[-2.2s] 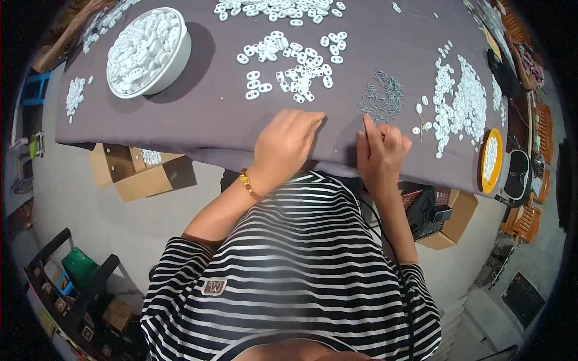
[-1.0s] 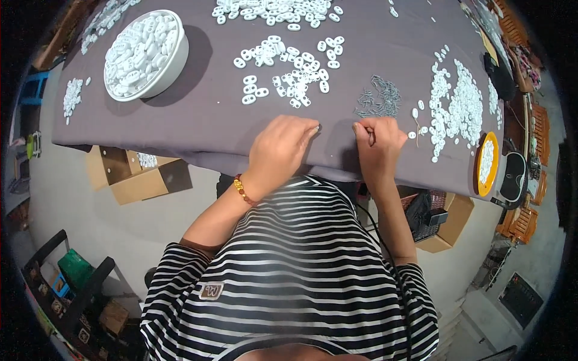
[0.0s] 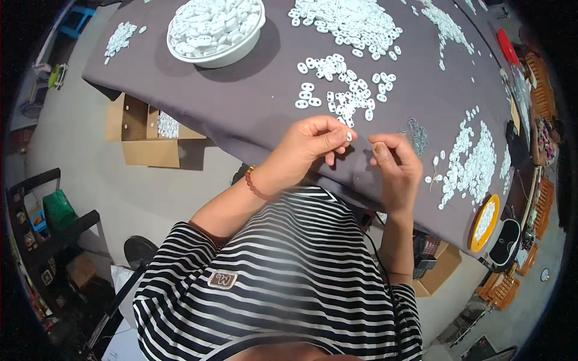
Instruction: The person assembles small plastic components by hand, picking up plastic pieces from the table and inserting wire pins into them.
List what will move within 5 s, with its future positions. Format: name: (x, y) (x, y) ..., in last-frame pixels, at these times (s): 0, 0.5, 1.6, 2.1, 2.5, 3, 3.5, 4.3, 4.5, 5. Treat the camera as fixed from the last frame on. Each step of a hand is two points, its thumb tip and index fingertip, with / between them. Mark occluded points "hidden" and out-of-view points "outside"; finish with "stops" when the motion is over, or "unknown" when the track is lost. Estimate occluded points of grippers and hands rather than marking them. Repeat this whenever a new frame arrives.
small white plastic insert: (349, 136) (355, 131) (351, 130) (352, 135) (350, 135) (350, 135) (350, 136) (348, 131) (340, 123) (335, 114)
small metal wire pin: (368, 138) (366, 134) (359, 132) (357, 134) (354, 134) (354, 135) (353, 136) hidden hidden hidden
left hand: (344, 135)/(351, 134) (348, 131)/(356, 123) (346, 131)/(353, 127) (343, 134)/(349, 128) (342, 135)/(347, 128) (342, 134)/(347, 129) (342, 135)/(348, 132) (341, 131)/(346, 125) (332, 121)/(340, 118) (330, 115)/(336, 112)
right hand: (376, 144)/(373, 139) (371, 134)/(369, 134) (365, 135)/(363, 135) (363, 133)/(358, 134) (361, 133)/(355, 135) (359, 134)/(355, 136) (357, 137)/(356, 140) (358, 130)/(356, 133) (362, 88)/(362, 84) (365, 76)/(362, 76)

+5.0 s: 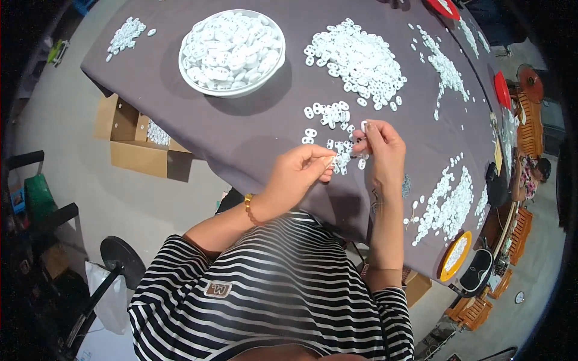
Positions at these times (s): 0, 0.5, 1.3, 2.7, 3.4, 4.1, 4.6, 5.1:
small white plastic insert: (332, 161) (338, 153) (346, 163) (346, 162) (348, 163) hidden hidden hidden
white oval two-hole plastic shell: (365, 126) (365, 152) (361, 162) (355, 160) (352, 162) (349, 165) (350, 169) (348, 172)
left hand: (328, 162)/(334, 157) (334, 153)/(337, 150) (341, 162)/(345, 158) (339, 164)/(341, 158) (343, 163)/(345, 159) (342, 163)/(346, 159) (342, 163)/(347, 163) (338, 173)/(349, 163)
right hand: (366, 125)/(363, 123) (374, 148)/(362, 144) (367, 161)/(360, 151) (360, 164)/(358, 156) (358, 164)/(355, 156) (354, 168)/(353, 158) (346, 176)/(352, 159) (341, 180)/(353, 164)

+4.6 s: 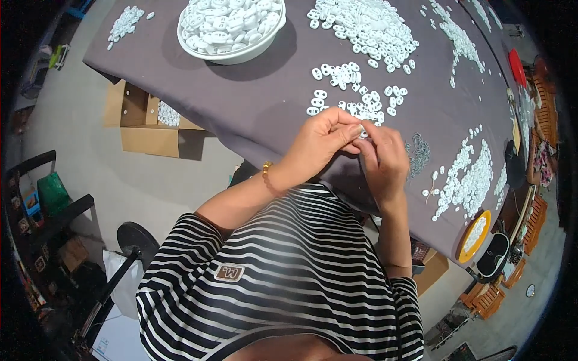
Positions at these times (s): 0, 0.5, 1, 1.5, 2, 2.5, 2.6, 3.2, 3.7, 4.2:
white oval two-hole plastic shell: (364, 133) (362, 134) (357, 137) (356, 136) (356, 130) (354, 130) (353, 131) (352, 131) (352, 129) hidden
left hand: (355, 126)/(361, 126) (352, 135)/(363, 125) (349, 138)/(358, 129) (350, 132)/(355, 129) (346, 127)/(355, 121) (346, 128)/(352, 123) (345, 127)/(352, 122) (343, 127)/(349, 124) (343, 126)/(350, 122) (236, 14)/(232, 12)
right hand: (360, 140)/(366, 122) (355, 144)/(367, 126) (348, 146)/(364, 128) (346, 143)/(357, 129) (345, 140)/(360, 122) (347, 139)/(358, 125) (344, 141)/(358, 124) (342, 140)/(355, 127) (351, 134)/(353, 126) (362, 135)/(363, 120)

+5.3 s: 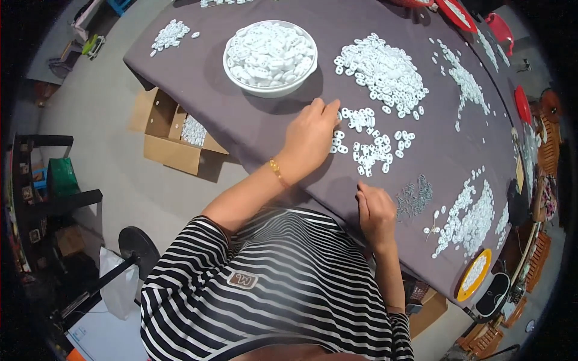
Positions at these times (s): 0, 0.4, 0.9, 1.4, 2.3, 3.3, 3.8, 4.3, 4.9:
left hand: (337, 124)/(337, 107) (340, 121)/(341, 118) (347, 127)/(346, 124) (352, 122)/(352, 118) (348, 132)/(346, 127) (360, 205)/(353, 198) (358, 203)/(352, 198) stops
right hand: (360, 194)/(361, 184) (360, 196)/(361, 187) (379, 176)/(378, 166) (415, 219)/(416, 210) (411, 227)/(412, 218) (392, 207)/(398, 202) (401, 212)/(405, 207) (387, 218)/(393, 208) (392, 219)/(398, 210)

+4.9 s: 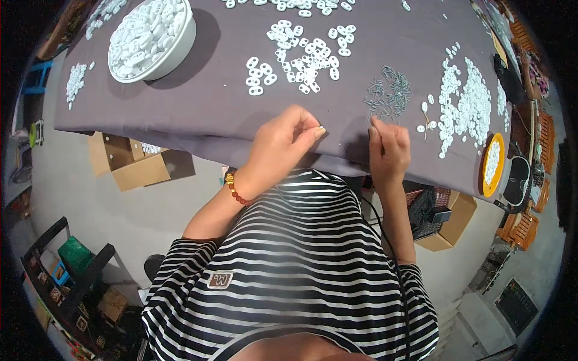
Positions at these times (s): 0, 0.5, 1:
left hand: (320, 133)/(312, 129) (319, 131)/(312, 129) (317, 119)/(323, 112)
right hand: (374, 130)/(376, 118) (369, 124)/(371, 113) (362, 118)/(367, 121)

